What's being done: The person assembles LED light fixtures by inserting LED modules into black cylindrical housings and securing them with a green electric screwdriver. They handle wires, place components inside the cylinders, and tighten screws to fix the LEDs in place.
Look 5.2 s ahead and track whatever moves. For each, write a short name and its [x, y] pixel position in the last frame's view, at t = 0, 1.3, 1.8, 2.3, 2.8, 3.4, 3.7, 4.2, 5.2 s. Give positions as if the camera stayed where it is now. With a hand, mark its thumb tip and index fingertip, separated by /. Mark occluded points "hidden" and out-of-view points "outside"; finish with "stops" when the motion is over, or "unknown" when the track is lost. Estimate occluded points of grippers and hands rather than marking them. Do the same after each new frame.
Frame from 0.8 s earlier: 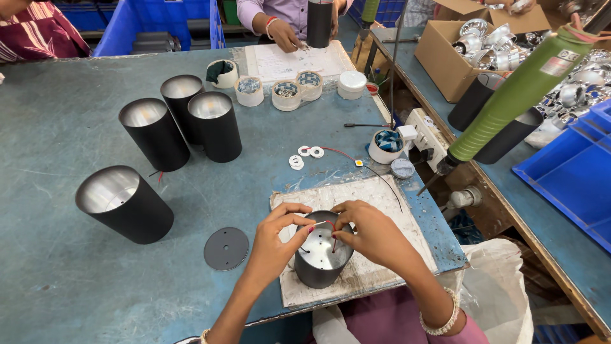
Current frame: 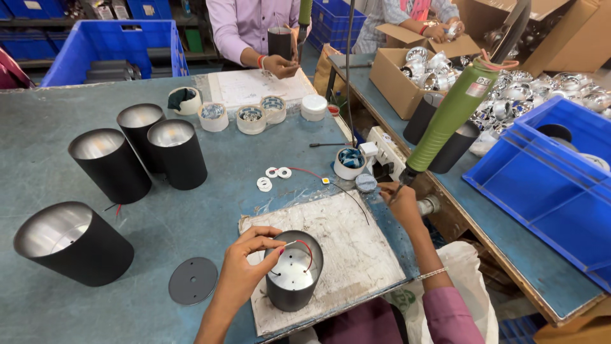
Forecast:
small white paste applicator stick: hidden hidden hidden hidden hidden [404, 201] [421, 209] [319, 244] [296, 245]
right hand: [378, 192]/[378, 182] [373, 175]/[372, 173] [377, 179]/[373, 178] [377, 183]/[372, 182] [382, 181]/[375, 179] [415, 199]/[411, 195] [438, 215]/[433, 210] [337, 252]/[333, 242] [308, 265]/[306, 254]

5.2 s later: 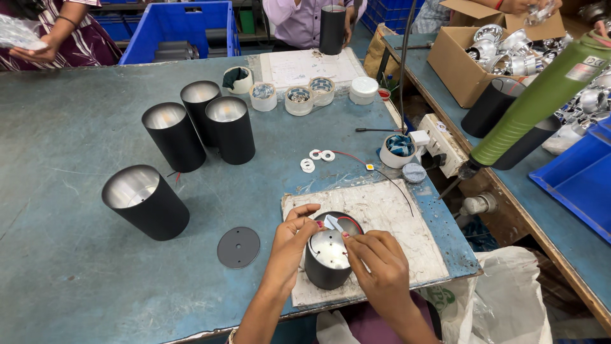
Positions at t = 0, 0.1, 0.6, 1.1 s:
left hand: [316, 226]/[325, 234] [317, 225]/[326, 233] [315, 223]/[326, 228] [314, 222]/[324, 222]
right hand: [348, 249]/[348, 238] [349, 250]/[347, 238] [354, 257]/[347, 239] [366, 241]/[360, 227]

